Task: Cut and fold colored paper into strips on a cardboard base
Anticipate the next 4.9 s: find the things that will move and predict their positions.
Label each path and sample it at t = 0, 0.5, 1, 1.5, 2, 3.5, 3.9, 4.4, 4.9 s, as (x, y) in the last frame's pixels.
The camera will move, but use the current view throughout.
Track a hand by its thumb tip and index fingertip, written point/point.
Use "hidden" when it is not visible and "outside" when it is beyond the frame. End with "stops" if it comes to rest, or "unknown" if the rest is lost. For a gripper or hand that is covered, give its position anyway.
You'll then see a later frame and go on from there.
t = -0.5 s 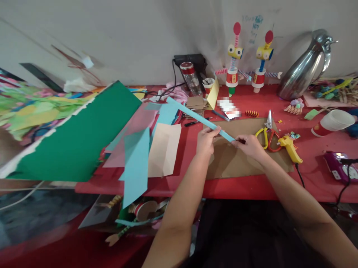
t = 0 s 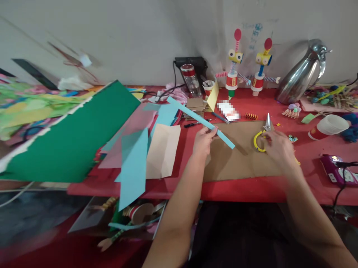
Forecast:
light blue paper strip: (202, 121) (204, 120) (207, 120) (199, 114) (195, 114) (200, 116) (215, 125) (209, 126) (212, 127)
yellow hot glue gun: (296, 161) (291, 151) stops
yellow and red handled scissors: (265, 135) (265, 135) (265, 135) (254, 131) (237, 142) (240, 135) (237, 143) (240, 141) (237, 146)
left hand: (219, 128)/(215, 129) (220, 131)/(217, 128) (223, 132)/(220, 130) (214, 125)/(209, 126) (212, 127)/(205, 124) (214, 128)/(208, 126) (228, 135)/(226, 133) (214, 128)/(210, 130) (216, 129)/(212, 129)
right hand: (264, 140)/(261, 139) (301, 156)/(294, 153) (263, 142)/(266, 137) (254, 147)/(253, 129) (237, 156)/(239, 138) (241, 147)/(239, 138) (234, 153)/(234, 143) (244, 151)/(240, 140) (241, 158)/(237, 145)

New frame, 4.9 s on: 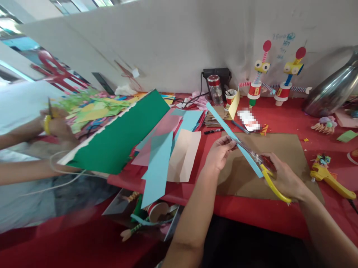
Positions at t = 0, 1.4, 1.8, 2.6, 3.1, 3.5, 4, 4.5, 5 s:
light blue paper strip: (234, 138) (233, 137) (237, 139) (244, 146) (240, 144) (243, 147) (243, 149) (243, 148) (239, 147)
left hand: (239, 141)/(234, 141) (239, 140)/(234, 140) (241, 143)/(237, 141) (249, 148)/(245, 145) (240, 139)/(235, 139) (240, 142)/(236, 140) (240, 141)/(235, 140) (237, 137)/(232, 139) (236, 137)/(231, 137)
right hand: (262, 175)/(258, 159) (263, 170)/(256, 158) (264, 170)/(258, 157) (267, 173)/(257, 154) (266, 170)/(258, 155) (265, 169)/(260, 155) (262, 168)/(256, 156) (265, 168)/(260, 154) (266, 170)/(260, 158)

